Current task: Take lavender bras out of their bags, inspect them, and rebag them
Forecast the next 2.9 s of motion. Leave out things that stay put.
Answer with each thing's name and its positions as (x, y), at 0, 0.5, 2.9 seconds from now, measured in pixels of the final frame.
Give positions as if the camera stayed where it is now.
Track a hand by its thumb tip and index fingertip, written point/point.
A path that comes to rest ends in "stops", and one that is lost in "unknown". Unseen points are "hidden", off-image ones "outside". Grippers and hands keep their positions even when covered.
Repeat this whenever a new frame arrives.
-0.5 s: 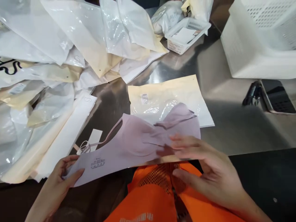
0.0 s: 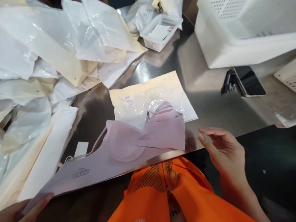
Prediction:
clear and cream plastic bag: (148, 99) (148, 99) (120, 106)
right hand: (199, 136)/(203, 132) (203, 138)/(205, 136) (160, 121)/(161, 120)

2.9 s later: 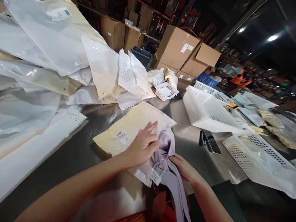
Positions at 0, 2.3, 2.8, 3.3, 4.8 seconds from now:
lavender bra: (167, 162) (160, 148) (161, 150) hidden hidden
clear and cream plastic bag: (132, 131) (179, 132) (177, 133) (178, 133) (172, 133)
left hand: (159, 142)/(154, 152) (142, 125)/(143, 116) (149, 125)/(153, 120) (164, 143)/(168, 134) (141, 136)/(134, 135)
right hand: (166, 155)/(162, 155) (183, 135)/(178, 133) (185, 137)/(179, 136) (188, 130)/(184, 129) unknown

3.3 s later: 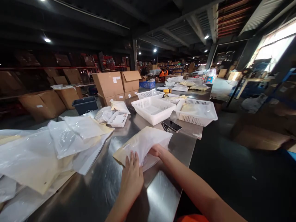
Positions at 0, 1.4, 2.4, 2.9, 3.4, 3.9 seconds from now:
clear and cream plastic bag: (141, 145) (138, 151) (136, 161) (158, 120) (172, 95) (172, 95)
left hand: (137, 164)/(136, 152) (113, 180)/(107, 187) (139, 171)/(137, 159) unknown

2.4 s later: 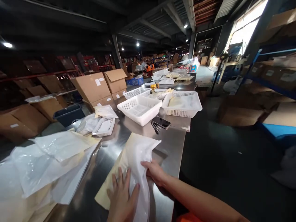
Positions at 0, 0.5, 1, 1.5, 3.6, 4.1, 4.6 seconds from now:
clear and cream plastic bag: (129, 170) (147, 121) (157, 91) stops
clear and cream plastic bag with contents: (67, 144) (67, 144) (67, 144) (68, 145) hidden (126, 170) (131, 177)

